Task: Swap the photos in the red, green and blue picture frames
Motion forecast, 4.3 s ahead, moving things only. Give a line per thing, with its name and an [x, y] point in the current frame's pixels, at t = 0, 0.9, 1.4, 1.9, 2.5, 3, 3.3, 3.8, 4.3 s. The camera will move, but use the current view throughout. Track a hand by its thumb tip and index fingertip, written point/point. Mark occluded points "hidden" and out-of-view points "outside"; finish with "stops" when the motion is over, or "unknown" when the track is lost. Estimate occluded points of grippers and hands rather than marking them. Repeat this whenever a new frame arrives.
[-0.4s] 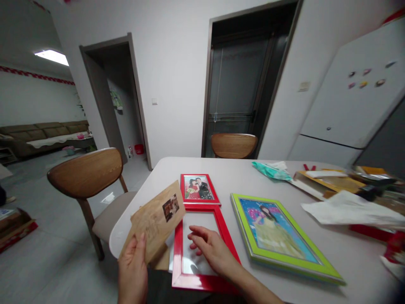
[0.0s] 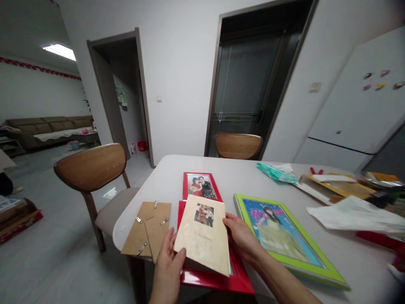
red picture frame (purple wedding photo): [209, 253] [208, 242] [206, 241] [207, 241] [207, 241] [201, 237] stops
brown backing board with stand: [148, 230] [148, 230] [148, 230] [148, 229] [205, 238] [201, 236] stops
left hand: [186, 248]/[181, 230] [198, 292]/[201, 253] [179, 289]/[187, 248] [136, 257]/[138, 236] [198, 274]/[197, 247] [199, 288]/[194, 255] [194, 291]/[191, 271] [193, 287]/[190, 271] [191, 288]/[189, 270]
right hand: [220, 220]/[211, 212] [220, 219]/[211, 218] [213, 222]/[213, 218] [152, 260]/[153, 237] [230, 268]/[218, 246] [218, 264]/[210, 248] [211, 265]/[200, 255] [207, 283]/[195, 266] [212, 235]/[210, 234]

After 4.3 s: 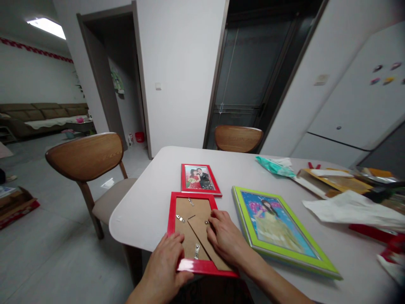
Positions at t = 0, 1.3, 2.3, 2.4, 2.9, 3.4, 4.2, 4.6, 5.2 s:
red picture frame (purple wedding photo): [198, 229] [197, 230] [197, 231] [196, 233] [217, 221] [305, 219] [274, 208] stops
purple wedding photo with cream printed back: hidden hidden hidden hidden [221, 219] [302, 216] [274, 207] stops
brown backing board with stand: [197, 229] [194, 225] [197, 229] [196, 230] [185, 210] hidden hidden hidden hidden
red picture frame (red-dress couple photo): [200, 179] [200, 179] [200, 179] [200, 179] [200, 179] [200, 179] [203, 176] [193, 203] [196, 208]
photo of couple in red dress and dark suit: [200, 178] [200, 178] [200, 178] [200, 178] [200, 178] [200, 178] [204, 175] [194, 201] [196, 206]
left hand: [187, 276]/[186, 260] [187, 279]/[187, 260] [186, 279]/[190, 253] [184, 277]/[188, 256] [230, 260]/[215, 231] [282, 257]/[266, 238] [206, 205]/[201, 188] [191, 237]/[188, 220] [199, 244]/[200, 225]
right hand: [210, 226]/[207, 225] [186, 225]/[178, 222] [195, 195]/[195, 199] [202, 196]/[201, 199] [229, 219]/[218, 211] [317, 211]/[302, 199] [247, 220]/[238, 208] [257, 249]/[252, 226] [240, 230]/[238, 209]

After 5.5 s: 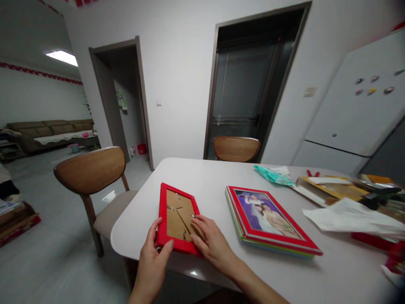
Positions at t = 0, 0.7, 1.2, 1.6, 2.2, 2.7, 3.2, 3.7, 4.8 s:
red picture frame (red-dress couple photo): [180, 217] [191, 229] [191, 230] [193, 229] [193, 229] [192, 230] [193, 231] [201, 244] [196, 232]
brown backing board with stand: [180, 216] [185, 226] [185, 224] [191, 227] [192, 223] [187, 227] [184, 226] [173, 223] [138, 226]
left hand: [170, 238]/[162, 219] [180, 262]/[178, 239] [183, 267]/[182, 258] [184, 266]/[182, 258] [181, 266]/[183, 257] [181, 268]/[182, 258] [182, 270]/[183, 257] [171, 233]/[170, 218] [210, 253]/[209, 228]
right hand: [193, 237]/[190, 221] [197, 248]/[192, 240] [195, 237]/[190, 232] [208, 221]/[205, 224] [177, 219]/[177, 222] [189, 210]/[187, 209] [193, 233]/[193, 223] [190, 228]/[188, 217] [211, 220]/[215, 202]

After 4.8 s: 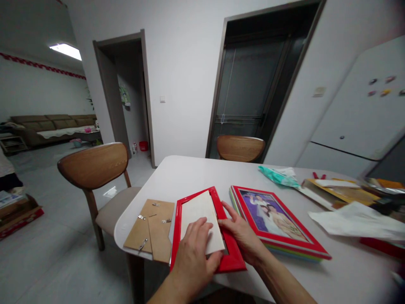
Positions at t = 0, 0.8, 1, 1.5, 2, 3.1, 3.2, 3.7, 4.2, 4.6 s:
photo of couple in red dress and dark suit: [201, 221] [176, 227] [177, 227] [174, 218] [205, 225] [204, 228] stops
brown backing board with stand: [153, 228] [153, 228] [153, 228] [153, 228] [153, 228] [153, 228] [153, 228] [153, 228] [145, 227] [186, 227]
left hand: [217, 252]/[216, 227] [156, 242]/[157, 228] [162, 247]/[164, 228] [166, 244]/[177, 221] [188, 231]/[180, 218] [196, 272]/[200, 259] [196, 269]/[200, 257] [168, 266]/[178, 244] [137, 253]/[140, 233] [188, 255]/[189, 235]
right hand: [218, 218]/[221, 201] [220, 232]/[217, 219] [208, 228]/[204, 215] [186, 211]/[180, 210] [217, 216]/[212, 208] [213, 215]/[214, 209] [214, 217]/[213, 208] [206, 233]/[202, 224] [154, 256]/[154, 231] [216, 253]/[205, 232]

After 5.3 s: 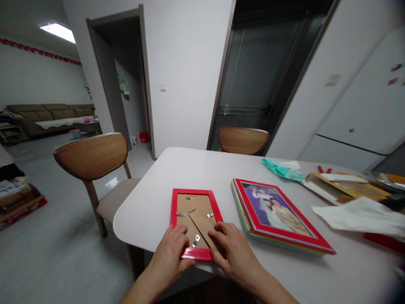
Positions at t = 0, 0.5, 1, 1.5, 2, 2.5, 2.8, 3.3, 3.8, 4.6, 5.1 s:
red picture frame (red-dress couple photo): [197, 221] [196, 222] [197, 222] [200, 225] [199, 229] [198, 226] [198, 226] [199, 226] [197, 227] [276, 197] [281, 205]
photo of couple in red dress and dark suit: hidden hidden hidden hidden hidden hidden hidden hidden hidden [274, 195] [281, 204]
brown backing board with stand: [197, 220] [193, 218] [195, 222] [199, 224] [196, 230] [199, 221] [198, 220] [197, 226] [195, 229] hidden hidden
left hand: [194, 264]/[192, 250] [191, 261]/[189, 249] [188, 263]/[188, 251] [188, 265]/[189, 252] [189, 268]/[189, 255] [188, 268]/[189, 254] [188, 268]/[189, 254] [187, 268]/[189, 254] [191, 269]/[189, 250] [273, 223]/[238, 192] [269, 230]/[256, 206]
right hand: [212, 248]/[206, 235] [198, 256]/[192, 249] [212, 228]/[206, 219] [215, 223]/[212, 227] [214, 222]/[211, 224] [182, 212]/[182, 217] [181, 215]/[182, 222] [192, 197]/[194, 199] [209, 191]/[207, 190] [293, 198]/[286, 186] [310, 211]/[298, 204]

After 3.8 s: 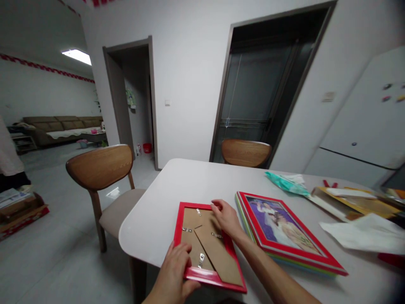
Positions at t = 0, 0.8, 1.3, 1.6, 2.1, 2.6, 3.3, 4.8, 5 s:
red picture frame (purple wedding photo): [283, 226] [283, 226] [283, 226] [263, 240] [207, 207] [209, 187] stops
red picture frame (red-dress couple photo): [204, 241] [279, 212] [287, 221] [259, 211] [207, 187] [211, 187] [211, 187] [213, 257] [208, 250]
photo of couple in red dress and dark suit: hidden [280, 210] [287, 219] [260, 209] [207, 187] [211, 186] [211, 186] hidden hidden
brown backing board with stand: [203, 240] hidden hidden hidden hidden hidden hidden [211, 254] [208, 248]
green picture frame with girl's portrait: [297, 264] [297, 264] [297, 264] [264, 244] [210, 210] [216, 208] stops
blue picture frame: [298, 269] [298, 269] [298, 269] [262, 247] [208, 213] [212, 214] [212, 214] hidden hidden
left hand: [198, 286]/[196, 265] [278, 237]/[243, 206] [276, 246]/[262, 221] [239, 240]/[231, 213] [193, 207]/[188, 193] [205, 200]/[189, 178] [190, 189]/[203, 215] [235, 299]/[240, 291] [231, 291]/[238, 282]
right hand: [214, 203]/[213, 203] [298, 213]/[291, 201] [317, 227]/[306, 220] [285, 225]/[274, 214] [222, 193]/[219, 190] [227, 197]/[233, 176] [230, 192]/[228, 217] [233, 241]/[224, 228] [229, 238]/[225, 228]

